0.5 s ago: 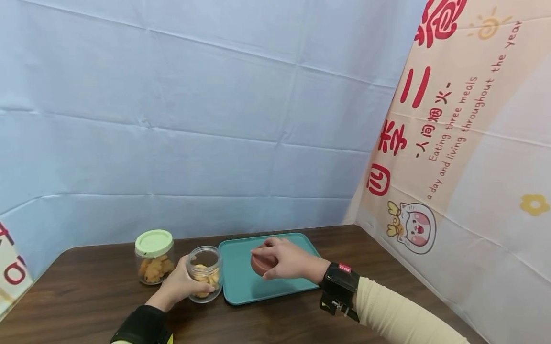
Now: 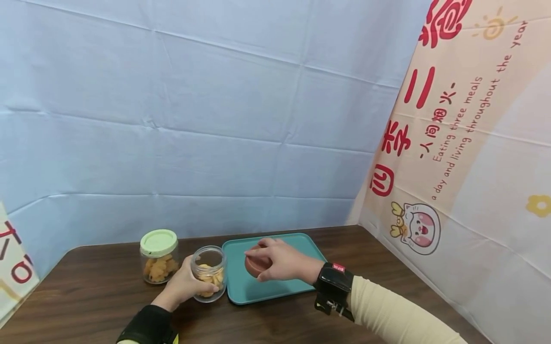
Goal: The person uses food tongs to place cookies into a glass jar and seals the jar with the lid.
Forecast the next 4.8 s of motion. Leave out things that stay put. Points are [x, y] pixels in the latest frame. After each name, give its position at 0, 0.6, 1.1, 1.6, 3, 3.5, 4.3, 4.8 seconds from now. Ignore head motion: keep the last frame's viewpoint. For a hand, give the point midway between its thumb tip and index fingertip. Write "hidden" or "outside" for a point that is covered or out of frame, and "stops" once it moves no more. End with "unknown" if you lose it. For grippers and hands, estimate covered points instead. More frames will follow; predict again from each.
reddish-brown round jar lid: [257, 264] [237, 265] [235, 263] [222, 263] [207, 259] stops
right hand: [257, 265] [237, 267] [235, 266] [224, 267] [206, 262] [203, 263] [198, 258] [210, 260]

